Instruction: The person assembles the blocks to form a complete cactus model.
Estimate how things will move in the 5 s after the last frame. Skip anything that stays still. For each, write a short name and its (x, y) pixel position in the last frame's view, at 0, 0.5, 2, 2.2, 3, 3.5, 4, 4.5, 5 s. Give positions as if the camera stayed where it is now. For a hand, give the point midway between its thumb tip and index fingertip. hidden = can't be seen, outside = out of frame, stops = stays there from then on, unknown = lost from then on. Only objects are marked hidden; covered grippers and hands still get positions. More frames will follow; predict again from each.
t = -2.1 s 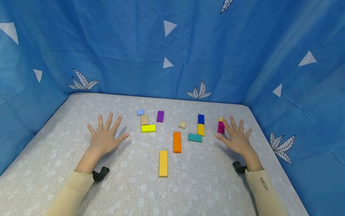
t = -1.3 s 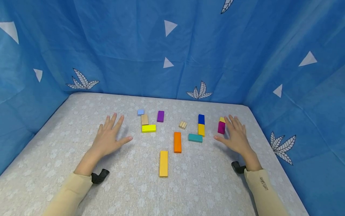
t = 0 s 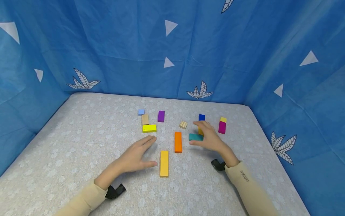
long golden-yellow block: (164, 164) (164, 164) (165, 165) (166, 166) (171, 176) stops
long orange block: (178, 142) (178, 142) (178, 142) (178, 141) (172, 149) (172, 151) stops
left hand: (156, 152) (162, 162) (163, 167) (164, 168) (169, 179) stops
right hand: (191, 133) (181, 138) (179, 143) (179, 142) (173, 149) (172, 152) stops

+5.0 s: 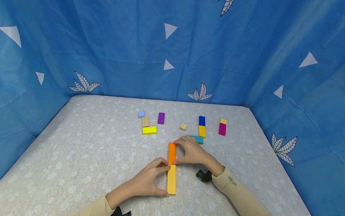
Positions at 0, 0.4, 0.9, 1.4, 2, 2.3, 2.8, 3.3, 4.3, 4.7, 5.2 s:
small ridged wooden block: (183, 127) (183, 127) (183, 127) (183, 127) (183, 127) (183, 127) (183, 127) (183, 127) (184, 127) (180, 128) (174, 136)
left hand: (170, 182) (170, 182) (170, 183) (173, 175) (174, 177) (174, 173) (173, 173) unknown
right hand: (172, 154) (172, 154) (173, 154) (173, 153) (182, 135) (186, 126) (187, 122) (185, 125) (184, 127) (181, 130) (174, 137)

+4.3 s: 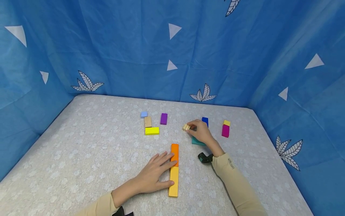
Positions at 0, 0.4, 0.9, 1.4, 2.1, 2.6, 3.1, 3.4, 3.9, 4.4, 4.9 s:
small ridged wooden block: (187, 128) (183, 129) (177, 137) (176, 140) stops
right hand: (187, 128) (183, 131) (177, 138) (176, 142) (176, 143) (176, 142) (179, 135) (190, 135) (205, 139) (205, 144) (204, 144)

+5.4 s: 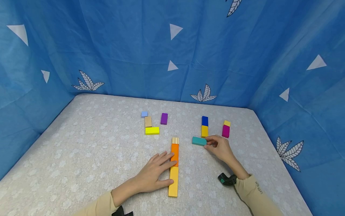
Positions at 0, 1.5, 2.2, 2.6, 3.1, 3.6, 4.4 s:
teal block: (199, 142) (186, 150) stops
right hand: (206, 144) (192, 152) (192, 153) (192, 152) (192, 153) (203, 139) (207, 132)

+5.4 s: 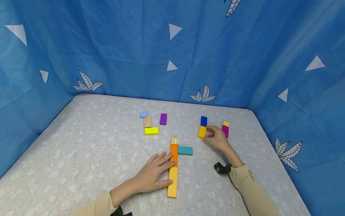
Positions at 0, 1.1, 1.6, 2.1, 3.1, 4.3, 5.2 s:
short golden-yellow block: (202, 132) (194, 137) (192, 139) stops
right hand: (205, 133) (196, 138) (194, 141) (193, 143) (193, 143) (199, 135) (206, 121)

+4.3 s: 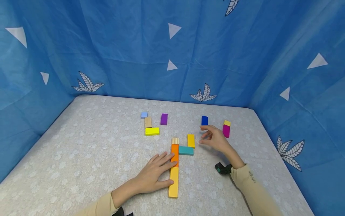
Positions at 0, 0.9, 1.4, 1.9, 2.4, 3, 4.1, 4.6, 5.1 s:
dark blue block: (205, 121) (205, 121) (204, 122) (204, 122) (199, 123) (191, 128) stops
right hand: (200, 135) (206, 120) (206, 121) (206, 122) (201, 123) (193, 127) stops

